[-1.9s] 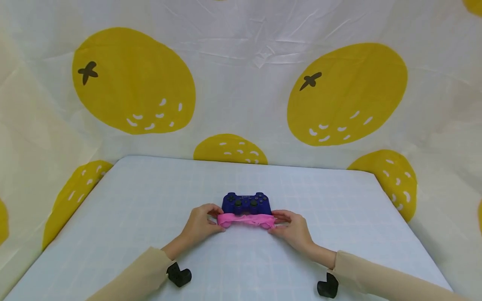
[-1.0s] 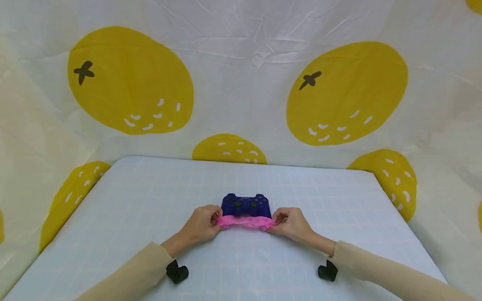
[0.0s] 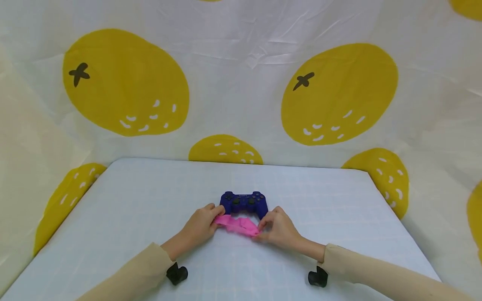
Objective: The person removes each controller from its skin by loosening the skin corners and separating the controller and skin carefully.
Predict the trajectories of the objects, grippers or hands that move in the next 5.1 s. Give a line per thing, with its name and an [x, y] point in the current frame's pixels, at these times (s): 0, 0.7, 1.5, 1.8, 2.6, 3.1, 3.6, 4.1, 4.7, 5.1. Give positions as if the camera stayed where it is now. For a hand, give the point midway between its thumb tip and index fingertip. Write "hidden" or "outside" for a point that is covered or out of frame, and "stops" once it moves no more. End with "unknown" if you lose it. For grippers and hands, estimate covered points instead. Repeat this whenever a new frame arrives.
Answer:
dark blue game controller: [243, 203] [241, 201] [238, 201] [236, 201] stops
right hand: [255, 239] [252, 242] [248, 242] [251, 238] [252, 238] [255, 228] [257, 224] [255, 221] [250, 226] [257, 216]

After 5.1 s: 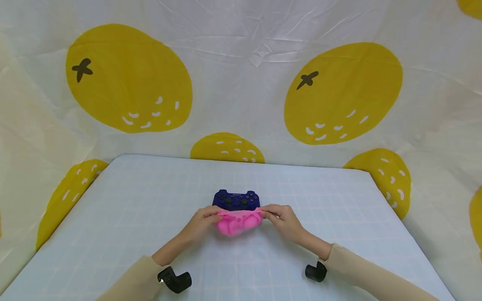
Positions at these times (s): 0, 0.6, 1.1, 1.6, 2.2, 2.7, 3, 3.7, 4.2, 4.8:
pink silicone controller skin: [240, 221] [239, 230] [241, 222] [249, 227] [240, 228] [244, 231] [243, 229] [242, 227] [241, 230] [241, 239]
left hand: [224, 218] [224, 230] [228, 217] [230, 220] [219, 227] [225, 229] [228, 225] [227, 217] [218, 220] [213, 225]
right hand: [259, 214] [258, 225] [257, 219] [262, 223] [259, 219] [262, 217] [257, 226] [263, 224] [264, 231] [263, 238]

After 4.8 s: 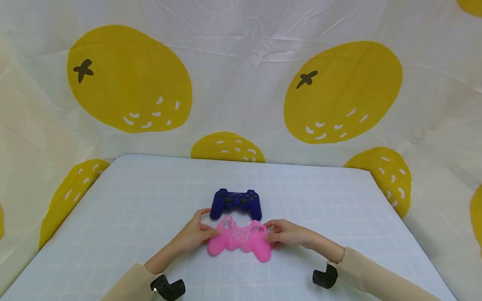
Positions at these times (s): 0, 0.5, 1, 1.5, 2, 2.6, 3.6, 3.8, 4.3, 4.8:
dark blue game controller: [236, 201] [236, 201] [236, 201] [236, 201] [236, 202] [233, 201] [212, 200] stops
left hand: [214, 224] [218, 232] [220, 230] [209, 214] [213, 206] [212, 205] [192, 202] [192, 202] [194, 196] [207, 210]
right hand: [263, 236] [263, 234] [266, 234] [266, 217] [258, 205] [253, 204] [234, 203] [233, 203] [242, 206] [254, 207]

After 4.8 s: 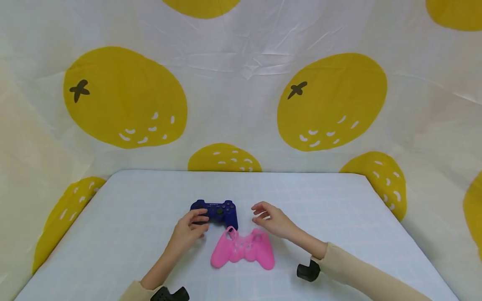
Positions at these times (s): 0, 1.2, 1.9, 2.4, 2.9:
pink silicone controller skin: [243, 248] [245, 246] [264, 223] [275, 216] hidden
left hand: [205, 221] [224, 242] [243, 219] [255, 212] unknown
right hand: [252, 216] [269, 243] [289, 220] [297, 214] unknown

